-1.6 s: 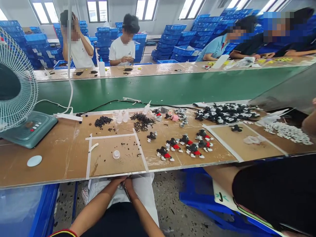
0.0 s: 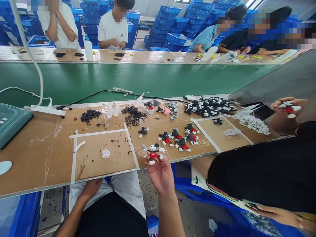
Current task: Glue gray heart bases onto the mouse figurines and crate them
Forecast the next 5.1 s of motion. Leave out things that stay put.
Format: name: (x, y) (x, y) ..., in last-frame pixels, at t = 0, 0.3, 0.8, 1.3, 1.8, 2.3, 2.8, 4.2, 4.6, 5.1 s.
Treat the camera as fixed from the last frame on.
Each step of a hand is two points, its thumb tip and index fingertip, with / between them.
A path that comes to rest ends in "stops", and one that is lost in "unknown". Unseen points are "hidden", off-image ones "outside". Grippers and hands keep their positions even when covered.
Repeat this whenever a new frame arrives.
mouse figurine with red shorts: (154, 155) (131, 174) (107, 189) (87, 171) (90, 170) (90, 169) (84, 169) (85, 169) stops
tiny black plastic piece: hidden hidden hidden hidden (98, 129) (102, 123) (119, 141) (131, 161) stops
right hand: (164, 155)/(155, 154) (133, 171)/(130, 174) (104, 186)/(100, 185) (127, 153)/(126, 153) (101, 128)/(101, 128) (101, 126)/(104, 127) (123, 144)/(125, 142) (133, 162)/(131, 161) stops

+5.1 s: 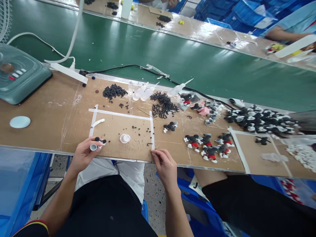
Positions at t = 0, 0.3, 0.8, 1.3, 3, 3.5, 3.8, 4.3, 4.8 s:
mouse figurine with red shorts: (97, 144) (97, 145) (99, 148) (97, 150) hidden hidden hidden (99, 168) (96, 164)
tiny black plastic piece: (151, 151) (150, 149) (128, 140) (126, 140) (131, 142) (131, 141) (132, 139) (126, 138) (125, 138)
right hand: (153, 154)/(151, 152) (152, 152)/(149, 151) (131, 141)/(128, 141) (130, 141)/(126, 141) (135, 142)/(132, 143) (135, 142)/(132, 142) (136, 139)/(133, 139) (129, 139)/(126, 139) (128, 139)/(125, 140)

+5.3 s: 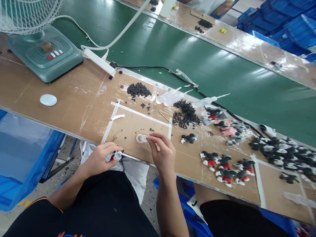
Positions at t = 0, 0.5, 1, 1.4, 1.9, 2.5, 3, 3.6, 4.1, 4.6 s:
mouse figurine with red shorts: (115, 156) (117, 157) (121, 157) (129, 166) (131, 164) (132, 164) (132, 163) (137, 167) (136, 168) (134, 167)
tiny black plastic piece: (146, 138) (147, 139) (151, 148) (138, 162) (135, 166) (134, 167) hidden hidden hidden hidden
left hand: (118, 157)/(123, 151) (119, 159)/(124, 153) (121, 157)/(130, 151) (130, 165)/(136, 161) (130, 166)/(138, 163) (130, 166)/(139, 163) (132, 166)/(139, 162) (134, 167)/(147, 161) (134, 169)/(144, 166) (137, 172)/(144, 159)
right hand: (149, 139)/(146, 139) (151, 140)/(147, 140) (154, 150)/(152, 149) (142, 167)/(142, 166) (137, 169)/(137, 169) (136, 169)/(135, 168) (136, 167)/(135, 169) (141, 171)/(141, 171) (138, 173)/(139, 176) (138, 174)/(141, 172)

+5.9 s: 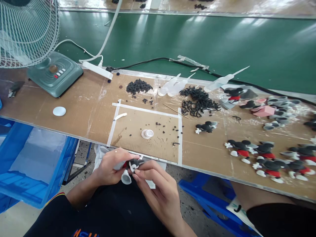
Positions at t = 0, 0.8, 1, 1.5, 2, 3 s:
mouse figurine with red shorts: (131, 166) (130, 163) (131, 164) (133, 163) (134, 160) (114, 137)
left hand: (133, 172)/(135, 157) (129, 164)/(136, 158) (129, 164)/(135, 159) (132, 163)/(138, 162) (135, 162)/(139, 154) (114, 137)/(110, 127)
right hand: (137, 174)/(137, 178) (137, 172)/(138, 172) (138, 170)/(137, 171) (138, 167)/(137, 172) (140, 166)/(140, 166) (172, 151)/(170, 149)

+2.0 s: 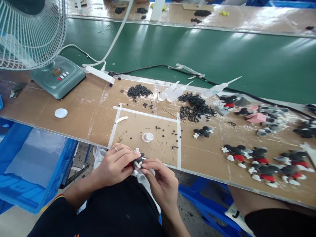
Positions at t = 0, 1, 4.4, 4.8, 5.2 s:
mouse figurine with red shorts: (137, 162) (113, 139) (83, 119) stops
mouse figurine with red shorts: (236, 154) (236, 154) (201, 160) (160, 165) (147, 164)
left hand: (137, 164)/(142, 157) (116, 140)/(111, 129) unknown
right hand: (142, 168)/(141, 169) (172, 155)/(169, 152) (225, 163)/(213, 158) (173, 164)/(167, 159) (151, 162)/(148, 158)

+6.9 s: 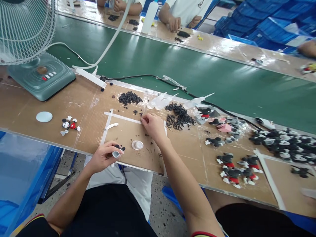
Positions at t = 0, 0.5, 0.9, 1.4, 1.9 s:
tiny black plastic piece: (141, 116) (157, 132) (144, 144) (138, 144) (139, 145)
left hand: (119, 156)/(123, 155) (120, 156)/(123, 154) (120, 157)/(122, 145) stops
right hand: (144, 119)/(141, 120) (159, 133)/(157, 133) (148, 145)/(144, 146) (143, 144)/(139, 146) (142, 144)/(139, 146)

